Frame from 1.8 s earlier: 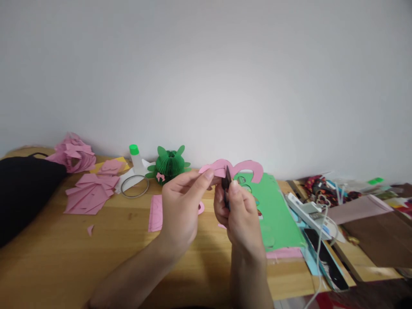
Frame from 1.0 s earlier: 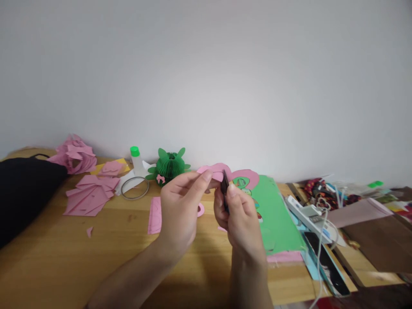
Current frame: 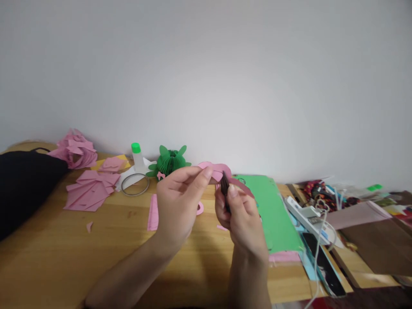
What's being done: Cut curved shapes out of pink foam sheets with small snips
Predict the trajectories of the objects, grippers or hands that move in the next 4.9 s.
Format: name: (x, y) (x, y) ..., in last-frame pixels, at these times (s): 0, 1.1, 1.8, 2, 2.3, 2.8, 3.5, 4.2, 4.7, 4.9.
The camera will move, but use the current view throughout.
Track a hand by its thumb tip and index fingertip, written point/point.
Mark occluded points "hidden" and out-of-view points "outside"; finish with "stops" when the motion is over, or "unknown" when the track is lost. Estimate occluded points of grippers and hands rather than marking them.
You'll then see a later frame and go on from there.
small black snips: (225, 189) (225, 192) (229, 195) (231, 194) (233, 193) (233, 192) (232, 191) (229, 193) stops
left hand: (210, 167)/(213, 174) (212, 168)/(209, 175) (219, 174)/(220, 181) (221, 180)/(222, 190) (223, 181)/(226, 190) (223, 183)/(225, 188) (222, 181)/(222, 188) (219, 180)/(221, 186) (220, 181)/(220, 189) (219, 182)/(218, 190)
right hand: (229, 183)/(222, 208) (231, 184)/(216, 209) (235, 186)/(218, 211) (236, 184)/(222, 210) (238, 183)/(223, 211) (239, 184)/(227, 215) (236, 183)/(225, 215) (235, 185)/(223, 217) (232, 187)/(222, 215) (232, 188)/(221, 214)

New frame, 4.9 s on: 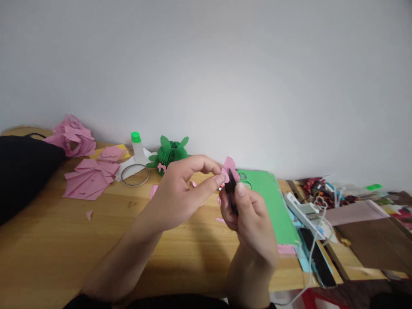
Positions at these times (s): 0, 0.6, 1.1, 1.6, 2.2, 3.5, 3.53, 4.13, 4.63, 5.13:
small black snips: (232, 189) (231, 190) (230, 190) (228, 193) (227, 192) (224, 195) (224, 195) (233, 188) (260, 184) (323, 196)
pink wavy foam cutout: (227, 172) (226, 174) (224, 176) (220, 182) (218, 183) (211, 187) (211, 187) (216, 181) (247, 187) (300, 197)
left hand: (223, 175)/(222, 184) (222, 177)/(222, 185) (223, 180)/(220, 187) (218, 184)/(216, 190) (219, 185)/(214, 191) (212, 182)/(215, 193) (212, 182)/(215, 194) (220, 178)/(219, 186) (237, 178)/(234, 184) (231, 188)/(229, 181)
right hand: (237, 181)/(224, 208) (234, 183)/(224, 209) (233, 182)/(224, 211) (230, 186)/(226, 216) (229, 187)/(225, 217) (224, 188)/(228, 218) (224, 188)/(228, 218) (239, 178)/(226, 201) (244, 186)/(246, 194) (298, 193)/(296, 200)

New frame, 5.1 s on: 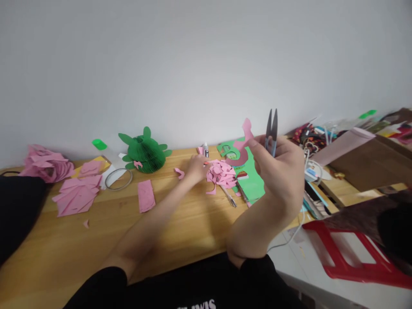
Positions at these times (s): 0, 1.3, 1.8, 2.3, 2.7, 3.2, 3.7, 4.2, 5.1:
small black snips: (271, 136) hidden hidden (188, 165) (181, 178) (190, 210) (185, 205) (181, 234) (112, 177)
pink wavy foam cutout: (245, 144) (183, 177) stops
pink foam strip with drawn curves: (146, 196) (146, 196) (146, 196) (146, 196) (145, 196) (143, 199) (134, 220) outside outside
left hand: (214, 162)/(211, 157) (182, 181)/(184, 178) (179, 181)/(182, 178) (150, 187)/(147, 181) (151, 203)/(149, 183) (151, 188)/(150, 180) (145, 196)/(142, 195) (124, 251)/(130, 246) (84, 155)/(103, 156)

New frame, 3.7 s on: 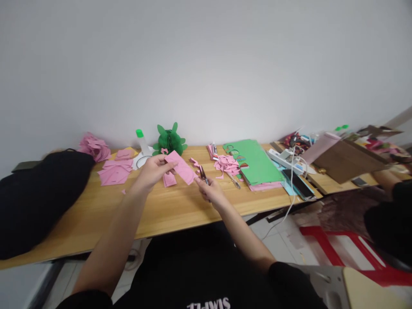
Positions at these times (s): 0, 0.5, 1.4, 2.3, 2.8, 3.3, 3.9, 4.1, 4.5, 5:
small black snips: (204, 176) (215, 168) (183, 131) (190, 129) stops
pink foam strip with drawn curves: (181, 167) (173, 167) (151, 122) (161, 124) (160, 121) (159, 119) stops
left hand: (181, 161)/(175, 166) (186, 170)/(184, 175) (167, 120)/(170, 125) (178, 123)/(175, 126) (178, 119)/(175, 125) (176, 118)/(174, 123) (178, 120)/(178, 129) (178, 120)/(181, 131) (177, 119)/(180, 128) (180, 125)/(181, 131)
right hand: (192, 177)/(200, 183) (197, 172)/(207, 174) (183, 123)/(178, 140) (190, 123)/(186, 141) (190, 125)/(187, 143) (191, 124)/(189, 144) stops

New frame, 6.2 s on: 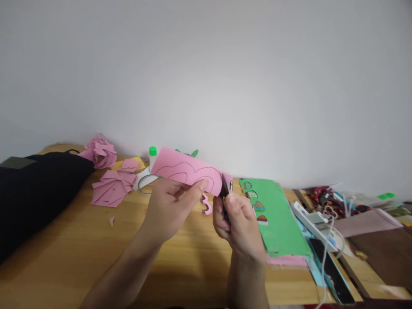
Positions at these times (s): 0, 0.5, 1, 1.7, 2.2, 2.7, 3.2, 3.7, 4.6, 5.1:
pink foam strip with drawn curves: (190, 170) (190, 168) (191, 165) (193, 166) (195, 166) (198, 166) (198, 167) (200, 167) (206, 166) (210, 169)
left hand: (205, 183)/(199, 212) (206, 182)/(200, 202) (203, 182)/(204, 194) (200, 182)/(199, 198) (207, 185)/(199, 203) (202, 183)/(200, 198) (201, 185)/(197, 200) (200, 185)/(199, 202) (196, 178)/(192, 194) (199, 180)/(197, 197)

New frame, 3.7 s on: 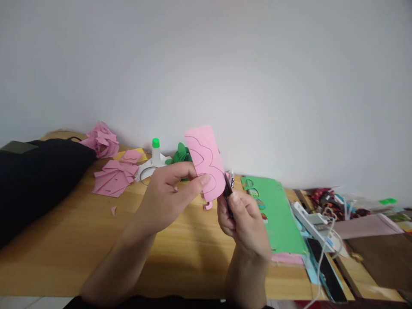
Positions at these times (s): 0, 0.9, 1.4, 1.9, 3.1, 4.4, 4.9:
small black snips: (229, 193) (226, 194) (229, 192) (227, 193) (225, 193) (222, 200) (220, 200)
pink foam strip with drawn curves: (206, 161) (212, 160) (216, 163) (217, 164) (219, 167) (218, 173) (218, 174)
left hand: (204, 180)/(203, 197) (201, 173)/(197, 188) (204, 175)/(201, 192) (204, 173)/(202, 188) (204, 175)/(204, 189) (204, 179)/(196, 199) (203, 180)/(196, 201)
right hand: (231, 192)/(225, 214) (230, 193)/(224, 216) (231, 190)/(223, 213) (231, 192)/(223, 215) (228, 194)/(223, 216) (224, 199)/(224, 224) (222, 199)/(224, 224)

